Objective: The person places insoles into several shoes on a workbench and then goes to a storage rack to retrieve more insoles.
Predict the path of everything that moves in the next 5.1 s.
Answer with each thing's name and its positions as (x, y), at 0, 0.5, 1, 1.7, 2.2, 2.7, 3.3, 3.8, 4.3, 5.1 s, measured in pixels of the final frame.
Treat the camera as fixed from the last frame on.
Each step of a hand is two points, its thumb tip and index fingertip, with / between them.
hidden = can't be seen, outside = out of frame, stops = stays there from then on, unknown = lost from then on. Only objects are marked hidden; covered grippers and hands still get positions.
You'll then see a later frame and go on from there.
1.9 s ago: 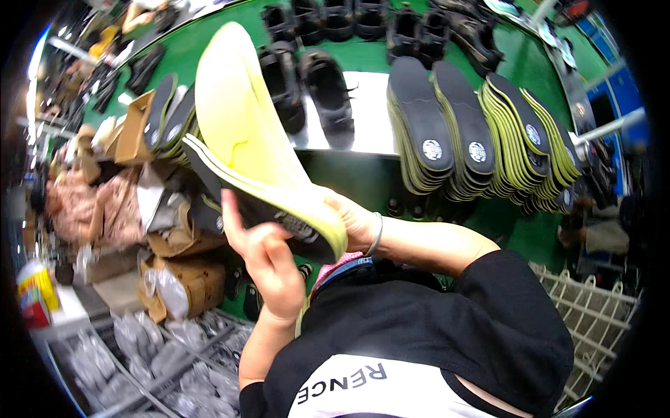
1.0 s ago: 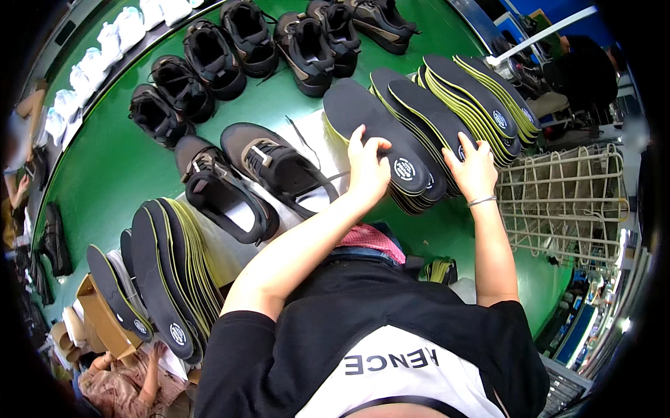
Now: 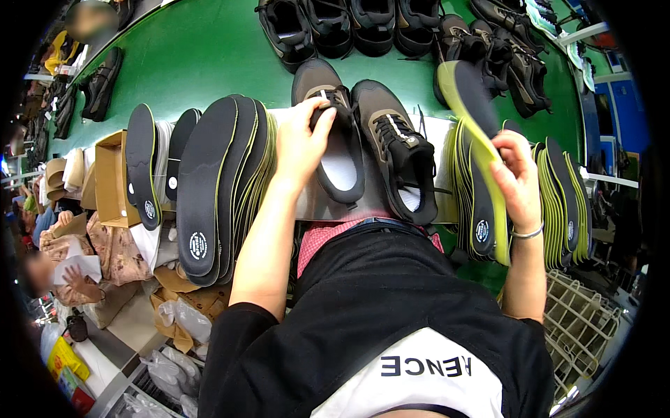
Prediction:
black and yellow insole: (482, 146) (358, 150) (378, 170) (358, 142) (354, 145) (329, 154) (344, 170) (355, 183) stops
black and yellow insole: (515, 130) (515, 130) (515, 130) (515, 130) (515, 130) (515, 130) (526, 181) (530, 180) (500, 235) (423, 180)
brown and black sneaker: (398, 152) (398, 152) (398, 152) (398, 152) (398, 152) (398, 152) (406, 150) (405, 138) (411, 150) (395, 147)
left hand: (333, 115)/(324, 99) (328, 109)/(324, 111) (325, 107)/(322, 111) (326, 109)/(327, 110) (326, 110)/(322, 110) (309, 113)/(305, 111) (419, 143)/(421, 126) (426, 171)/(437, 153) (399, 119)/(371, 86) (412, 130)/(414, 125)
right hand: (484, 171)/(489, 153) (362, 176)/(370, 173) (385, 215)/(403, 197) (361, 175)/(368, 171) (361, 178)/(361, 173) (364, 195)/(354, 186) (514, 206)/(530, 208) (542, 204)/(522, 198) (516, 253)/(509, 248) (422, 208)/(435, 185)

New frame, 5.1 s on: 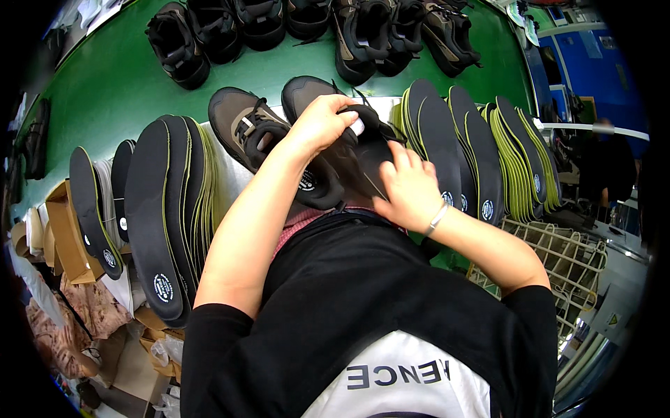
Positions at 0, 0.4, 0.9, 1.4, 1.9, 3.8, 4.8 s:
black and yellow insole: (377, 167) (368, 148) (372, 155) (375, 162) (358, 180) hidden hidden
brown and black sneaker: (262, 141) (262, 141) (262, 141) (262, 141) (254, 133) (72, 96) (72, 96)
brown and black sneaker: (340, 136) (348, 133) (339, 134) (346, 141) (338, 134) (98, 90) (98, 90)
brown and black sneaker: (178, 46) (178, 46) (178, 46) (178, 46) (178, 46) (138, 59) (138, 63)
brown and black sneaker: (216, 27) (216, 27) (216, 27) (216, 27) (216, 27) (166, 43) (170, 47)
brown and black sneaker: (400, 34) (400, 34) (400, 34) (400, 34) (400, 34) (400, 34) (383, 5)
brown and black sneaker: outside outside outside outside outside (428, 4) (511, 36)
left hand: (356, 115)/(357, 108) (353, 119)/(356, 109) (355, 119)/(355, 109) (356, 118)/(353, 104) (341, 159)/(290, 121) (172, 58)/(160, 61) (167, 61)/(164, 51)
right hand: (380, 193)/(390, 167) (372, 170)/(374, 167) (369, 171)/(369, 166) (393, 205)/(381, 178) (351, 217)/(356, 199) (462, 28)/(461, 26) (345, 50)/(372, 30)

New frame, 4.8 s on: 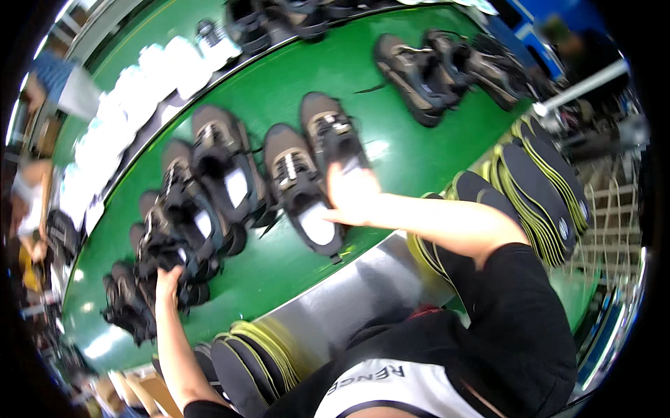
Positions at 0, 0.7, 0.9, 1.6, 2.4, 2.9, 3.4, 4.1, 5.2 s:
black and yellow insole: (450, 246) (450, 246) (450, 246) (453, 245) (336, 223) (379, 292) stops
brown and black sneaker: (155, 266) (260, 204) (266, 199) (279, 204) (273, 210) (281, 220) (272, 230) (268, 245) (263, 254)
brown and black sneaker: (173, 246) (292, 168) (298, 163) (292, 168) (292, 168) (292, 168) (288, 168) (314, 229) (314, 229)
brown and black sneaker: (197, 204) (333, 126) (338, 125) (308, 150) stops
brown and black sneaker: (230, 167) (374, 104) (376, 97) (361, 105) stops
brown and black sneaker: (301, 190) (421, 96) (421, 92) (407, 113) stops
brown and black sneaker: (337, 141) (440, 74) (441, 70) (428, 88) stops
left hand: (180, 267)/(171, 252) (303, 206)/(290, 205) (316, 189)/(301, 189) (278, 194)/(259, 177) (246, 180)/(248, 176) (254, 191)/(250, 186) (251, 211)/(223, 198) (252, 224)/(229, 211) (231, 219)/(225, 211)
right hand: (328, 214)/(342, 167) (446, 93)/(452, 79) (450, 92)/(452, 72) (438, 283)/(462, 260) (356, 238)/(367, 228) (397, 310)/(388, 291) (322, 208)/(329, 195) (288, 281)/(285, 269) (258, 231)/(261, 213)

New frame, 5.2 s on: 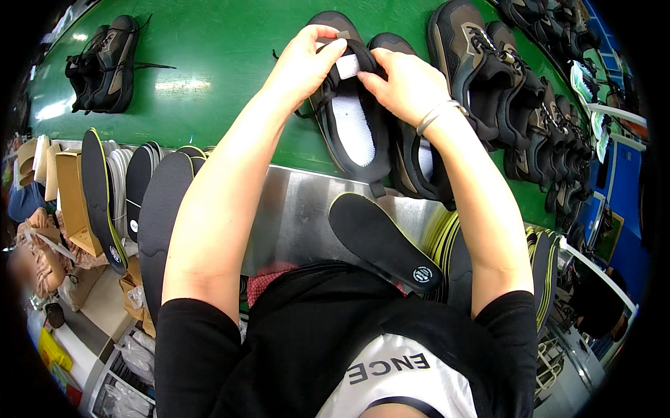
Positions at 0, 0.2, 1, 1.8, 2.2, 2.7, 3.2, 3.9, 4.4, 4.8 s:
black and yellow insole: (382, 240) (382, 240) (382, 240) (382, 240) (382, 240) (375, 226) (334, 124) (314, 116) (309, 83) hidden
brown and black sneaker: (348, 102) (345, 103) (347, 102) (347, 102) (347, 102) (312, 95) (299, 89) (304, 86) (299, 81) (296, 73)
brown and black sneaker: (415, 131) (415, 131) (408, 122) (402, 119) (377, 95) stops
left hand: (344, 42)/(334, 33) (343, 43)/(335, 36) (410, 90)/(411, 47) (406, 77)/(389, 46) (374, 49)/(374, 5) (319, 42)/(309, 34) (306, 45)/(296, 38) (303, 39)/(293, 37) (300, 41)/(292, 38) (294, 47)/(289, 43)
right hand: (362, 78)/(375, 68) (366, 70)/(374, 69) (429, 111)/(429, 86) (416, 87)/(415, 90) (409, 250)/(425, 224) (388, 271)/(402, 251) (374, 153)/(373, 148) (333, 157)/(349, 153) (307, 123)/(315, 121) (303, 126)/(305, 119)

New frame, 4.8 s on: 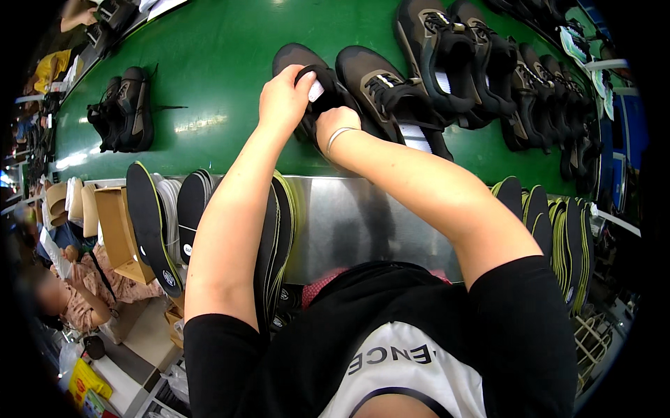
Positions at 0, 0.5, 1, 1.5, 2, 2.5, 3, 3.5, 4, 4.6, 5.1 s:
black and yellow insole: (534, 255) (534, 255) (532, 249) (544, 249) (441, 178) (388, 146) (385, 138) (370, 125) (341, 124) (305, 125) hidden
brown and black sneaker: (316, 96) (288, 109) (237, 97) (237, 97) (237, 97) (237, 97) (237, 97) (237, 97) (237, 97) (209, 90) (142, 125)
brown and black sneaker: (393, 100) (393, 100) (393, 100) (365, 118) (345, 114) (352, 113) (348, 116) (356, 120) (350, 115) (296, 101) (196, 107)
brown and black sneaker: (485, 65) (485, 65) (485, 65) (485, 65) (485, 65) (485, 65) (485, 65) (485, 65) (485, 65) (485, 65) (459, 46)
left hand: (312, 73)/(307, 70) (287, 99)/(280, 74) (304, 87)/(311, 69) (351, 93)/(341, 74) (350, 83)/(340, 66) (353, 95)/(356, 98) (347, 95)/(352, 97) (345, 96)/(348, 96) (340, 97)/(336, 92) (256, 93)/(268, 73) (162, 105)/(164, 83)
right hand: (333, 140)/(332, 135) (315, 180)/(318, 174) (520, 253)/(531, 257) (537, 258)/(542, 262) (407, 148)/(413, 163) (392, 166)/(401, 141) (403, 157)/(415, 155) (392, 149)/(392, 147) (394, 170)/(394, 163) (411, 128)/(407, 107) (453, 90)/(453, 88)

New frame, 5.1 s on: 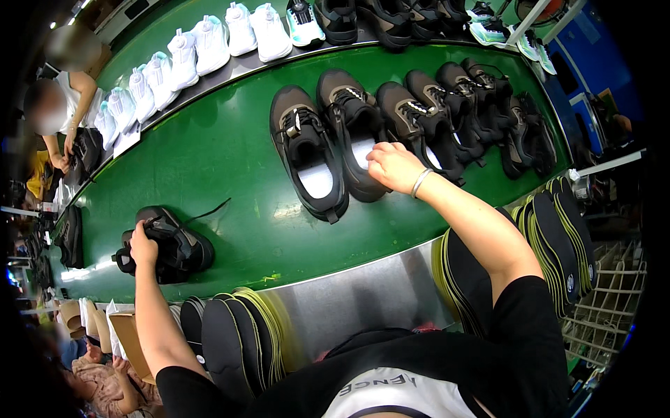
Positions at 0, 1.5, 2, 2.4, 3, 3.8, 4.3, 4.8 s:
brown and black sneaker: (308, 153) (306, 157) (305, 164) (305, 167) (306, 182) (314, 207) (468, 327) hidden
brown and black sneaker: (354, 131) (355, 137) (356, 141) (355, 143) (349, 162) (341, 172) (341, 172) hidden
left hand: (147, 242)/(143, 223) (302, 120)/(300, 121) (304, 125)/(303, 127) (303, 127)/(301, 129) (294, 142)/(292, 139) (298, 181)/(266, 156) (451, 367)/(454, 360) (453, 325)/(445, 322)
right hand: (370, 168)/(374, 163) (344, 91)/(347, 107) (342, 98)/(347, 114) (339, 103)/(345, 114) (334, 134)/(323, 127) (469, 373)/(474, 359) (458, 367)/(454, 366) (454, 348)/(453, 346)

